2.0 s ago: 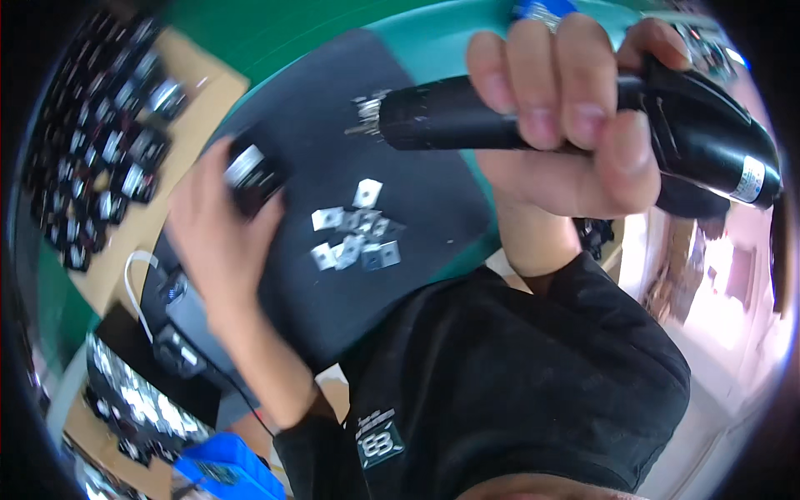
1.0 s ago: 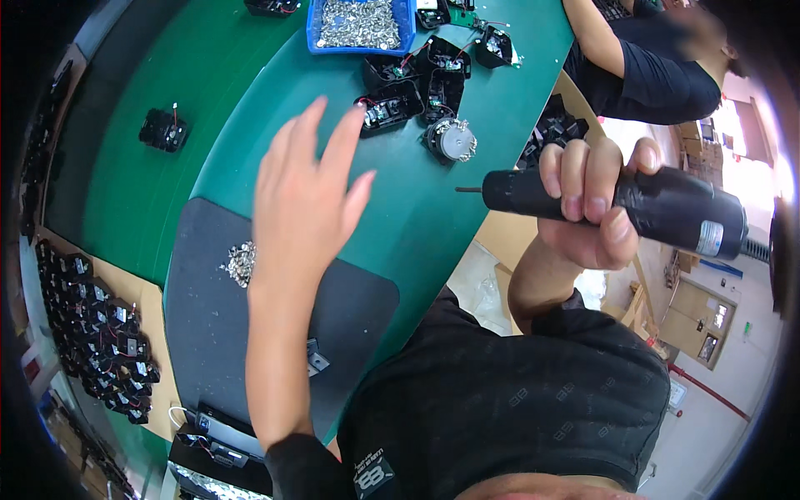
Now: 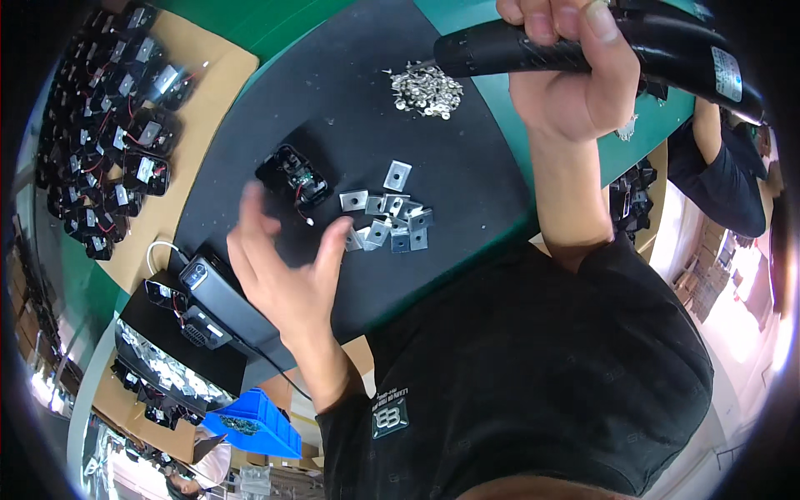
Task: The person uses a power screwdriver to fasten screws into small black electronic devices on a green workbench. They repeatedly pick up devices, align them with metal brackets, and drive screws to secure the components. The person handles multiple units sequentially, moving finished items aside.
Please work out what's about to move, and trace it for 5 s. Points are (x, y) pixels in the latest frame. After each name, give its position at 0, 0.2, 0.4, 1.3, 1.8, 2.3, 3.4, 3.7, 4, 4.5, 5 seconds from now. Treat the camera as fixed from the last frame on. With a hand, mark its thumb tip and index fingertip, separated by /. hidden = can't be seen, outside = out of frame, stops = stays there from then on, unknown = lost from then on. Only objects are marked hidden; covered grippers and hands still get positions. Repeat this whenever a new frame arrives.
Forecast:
black power screwdriver: (600, 47) (585, 40) (586, 44) (576, 58) (581, 72) (591, 114) (541, 111) (520, 112) (502, 105) (418, 86) (376, 130)
black device housing with wires: (292, 179) (292, 179) (292, 179) (292, 179) (302, 176) (294, 161) (294, 161) (294, 161) (294, 161) (330, 165) (336, 156)
square metal bracket: hidden hidden hidden (283, 197) (295, 168) (299, 160) (299, 160) (299, 160) (299, 160) (321, 150) (327, 145)
small silver screw: hidden hidden hidden hidden hidden (367, 149) (336, 179) (326, 187) (296, 178) (252, 172) hidden
left hand: (344, 221)/(263, 184) (364, 241)/(358, 221) (380, 241)/(360, 216) (280, 207)/(263, 202) (295, 173)/(274, 155) (381, 175)/(351, 150) (374, 183)/(352, 167) (368, 188)/(346, 171) (353, 208)/(272, 130) (352, 184)/(306, 117) (357, 177)/(316, 115)
right hand: (617, 21)/outside (600, 6)/outside (582, 5)/outside (644, 58)/outside (647, 87)/(636, 6) (698, 179)/(703, 54) (675, 182)/(673, 32) (660, 186)/(659, 3) (607, 171)/outside (409, 153)/outside (364, 199)/(376, 101)

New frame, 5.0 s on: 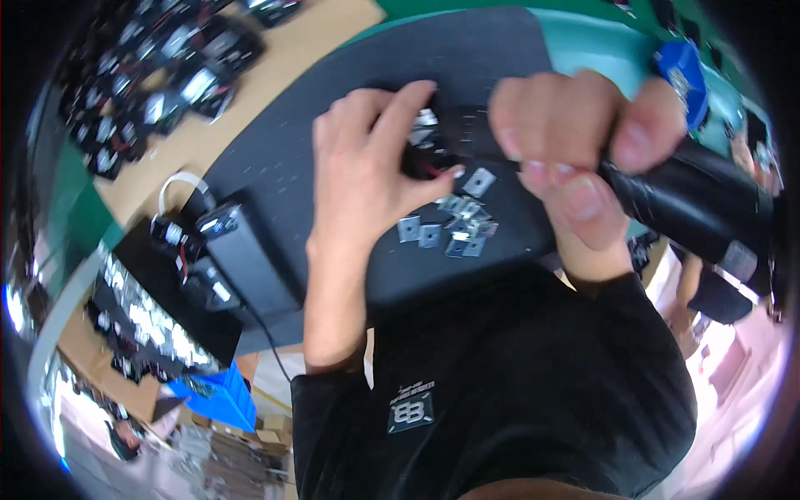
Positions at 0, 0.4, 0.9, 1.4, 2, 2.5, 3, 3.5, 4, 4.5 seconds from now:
black power screwdriver: (619, 169) (680, 209) (718, 244) (729, 268) (720, 241) (704, 187) (690, 152) (684, 163) (690, 181) (678, 163)
black device housing with wires: (428, 140) (315, 160) (175, 207) (177, 198) stops
black device housing with wires: hidden hidden (657, 116) (657, 116) (638, 100) (383, 128) (377, 161) (410, 145) stops
square metal bracket: (422, 125) (299, 152) (174, 188) (177, 195) stops
square metal bracket: hidden hidden hidden hidden hidden hidden hidden hidden (469, 214) (364, 156)
left hand: (436, 167)/(428, 92) (337, 184)/(277, 116) (190, 195)/(124, 174) (636, 154)/(663, 144) (621, 116)/(640, 109) (385, 170)/(377, 144) (343, 194)/(341, 129) (432, 231)/(435, 212) (428, 227)/(441, 211) (348, 170)/(337, 160)
right hand: (566, 208)/(637, 154) (732, 297)/(766, 260) (721, 240)/(746, 232) (727, 277)/(751, 264) (727, 255)/(752, 234) (700, 191)/(729, 150) (686, 138)/(708, 107) (711, 169)/(729, 137) (719, 195)/(735, 161) (706, 174)/(718, 126)

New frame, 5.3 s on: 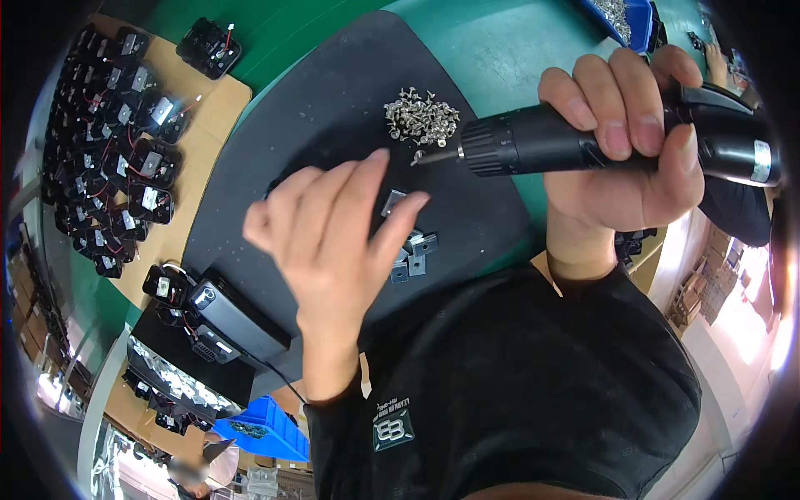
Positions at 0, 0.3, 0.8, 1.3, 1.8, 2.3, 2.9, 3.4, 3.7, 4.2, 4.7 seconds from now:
black power screwdriver: (619, 135) (619, 154) (620, 163) (616, 165) (609, 184) (611, 178) (594, 200) (537, 228) (378, 265) (303, 259) (294, 294)
black device housing with wires: (286, 215) (286, 215) (286, 215) (286, 215) (286, 215) (286, 215) (286, 215) (296, 211) (300, 209) (311, 212) (307, 212)
square metal bracket: (285, 212) (289, 204) (289, 204) (289, 204) (289, 204) (289, 204) (292, 202) (293, 201) (294, 200) (304, 201) (300, 201)
small silver screw: (416, 159) (421, 179) (423, 190) (421, 190) (417, 194) (417, 192) (365, 226) (331, 250) (245, 275) (228, 266) hidden
left hand: (379, 196)/(362, 165) (423, 186)/(413, 165) (429, 198)/(413, 173) (427, 198)/(413, 174) (431, 199)/(418, 178) (429, 210)/(392, 169) (411, 215)/(396, 201) (381, 240)/(308, 188) (339, 230)/(267, 179) (343, 226)/(286, 174) (342, 223)/(287, 173)
right hand: (692, 159)/(692, 75) (700, 197)/(707, 105) (709, 210)/(713, 116) (704, 227)/(714, 130) (676, 272)/(727, 198) (674, 266)/(716, 171) (678, 293)/(721, 190) (635, 317)/(697, 220) (452, 323)/(396, 180) (347, 286)/(234, 192) (294, 318)/(280, 267)

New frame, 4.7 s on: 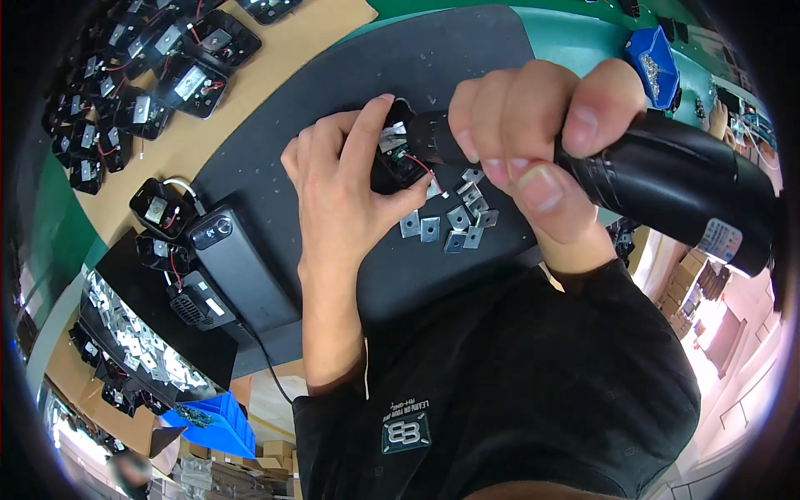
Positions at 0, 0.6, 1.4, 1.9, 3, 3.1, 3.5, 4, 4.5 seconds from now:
black power screwdriver: (600, 160) (688, 152) (667, 114) (675, 123) (676, 136) (677, 140) (684, 163) (681, 163) (687, 165)
black device housing with wires: (398, 149) (145, 277) (163, 273) stops
black device housing with wires: hidden hidden outside outside (439, 128) (455, 116) hidden hidden hidden
square metal bracket: (392, 136) (139, 273) (161, 276) stops
square metal bracket: (432, 187) (432, 187) (430, 185) (447, 5) (436, 115) (452, 107) hidden hidden hidden
small silver screw: hidden hidden hidden hidden hidden (568, 100) (558, 131) stops
left hand: (412, 177)/(389, 102) (173, 270)/(111, 252) (408, 207)/(417, 171) (430, 18)/(419, 7) (425, 116)/(425, 76) (455, 125)/(457, 73) (501, 147)/(507, 127) (495, 142)/(501, 130) (492, 142)/(501, 132)
right hand: (524, 207)/(586, 134) (701, 157)/(722, 119) (676, 112)/(690, 73) (674, 125)/(684, 82) (689, 149)/(703, 108) (698, 159)/(710, 117) (716, 191)/(726, 143) (715, 195)/(727, 146) (706, 201)/(727, 142)

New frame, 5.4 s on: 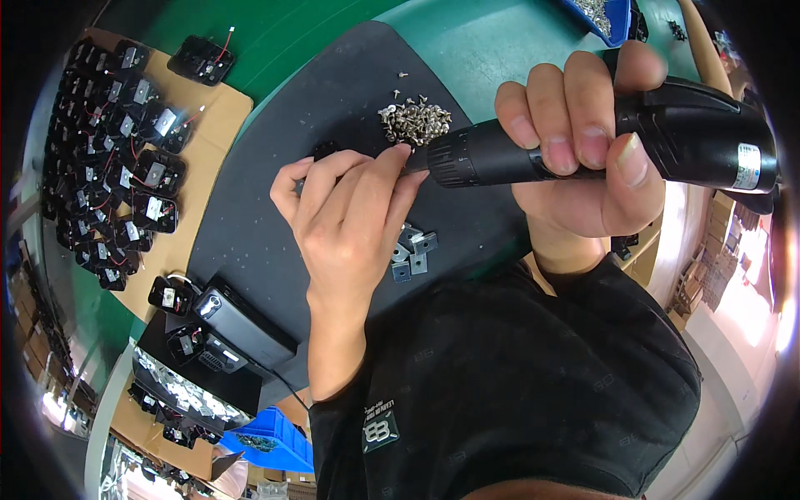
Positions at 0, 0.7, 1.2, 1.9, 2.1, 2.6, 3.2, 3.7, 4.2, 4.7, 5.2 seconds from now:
black power screwdriver: (600, 141) (549, 130) (483, 124) (472, 132) (471, 134) (469, 136) (466, 170) (682, 236) (669, 134) (582, 53) (636, 91)
black device housing with wires: hidden (343, 176) (353, 175) (355, 175) (355, 174) (355, 171) (352, 171) (470, 91) (512, 33) stops
square metal bracket: hidden (335, 165) (346, 165) (349, 163) (350, 163) (350, 161) (348, 158) (466, 79) (510, 26) stops
square metal bracket: (394, 206) (394, 206) (394, 206) (394, 206) (394, 206) (394, 206) (394, 206) (394, 206) (394, 206) (397, 201) (313, 41)
small silver screw: hidden (332, 190) (298, 185) (296, 182) (296, 181) (296, 183) hidden hidden hidden hidden hidden
left hand: (409, 173)/(399, 153) (366, 214)/(304, 136) (369, 200)/(326, 138) (369, 199)/(327, 137) unknown
right hand: (639, 172)/(653, 69) (561, 150)/(564, 24) (479, 141)/(476, 23) (481, 156)/(484, 28) (485, 160)/(487, 31) (497, 163)/(488, 24) (398, 188)/(444, 120) (720, 310)/(752, 273) (707, 167)/(726, 120) (529, 42)/outside (645, 118)/(670, 46)

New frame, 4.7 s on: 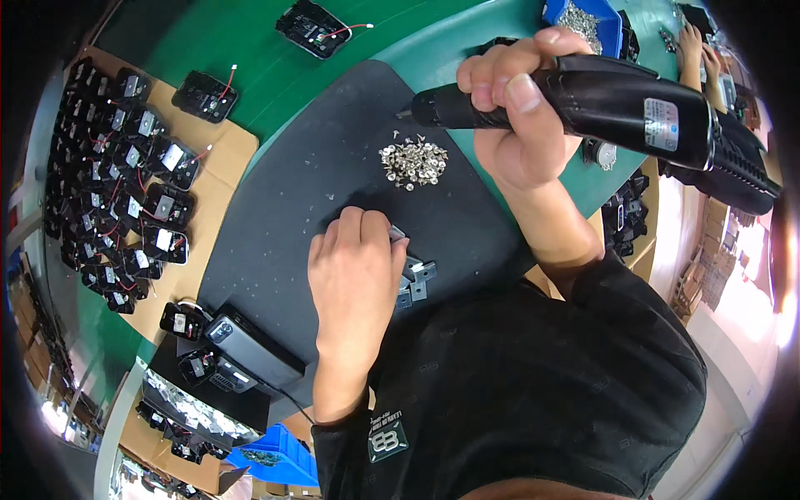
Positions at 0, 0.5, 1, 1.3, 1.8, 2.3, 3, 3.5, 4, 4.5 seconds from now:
black power screwdriver: (569, 102) (617, 143) (637, 169) (623, 177) (600, 233) (585, 264) (575, 265) (572, 264) (536, 229) (486, 207)
black device housing with wires: (314, 29) (314, 29) (296, 41) (317, 135) (341, 218) (333, 216) (333, 216) (333, 216) (344, 218) (361, 218)
square metal bracket: (396, 234) (314, 82) (286, 35) (305, 129) (336, 208) (336, 213) (336, 213) (336, 213) (338, 209) (354, 210)
small silver screw: hidden hidden (501, 133) (478, 163) (433, 220) (410, 258) (404, 266) (401, 263) (355, 249) (326, 234)
left hand: (398, 243)/(380, 232) (310, 94)/(288, 97) (283, 36)/(256, 40) (282, 139)/(262, 141) (335, 217)/(308, 180) (412, 250)/(402, 231) (409, 253)/(406, 240) (411, 252)/(403, 238) (366, 241)/(311, 187) (377, 244)/(338, 181)
right hand: (519, 93)/(547, 28) (625, 168)/(656, 93) (639, 207)/(667, 143) (649, 223)/(679, 151) (635, 289)/(677, 204) (643, 326)/(685, 241) (646, 335)/(685, 249) (638, 338)/(680, 250) (573, 265)/(600, 173) (503, 239)/(518, 131)

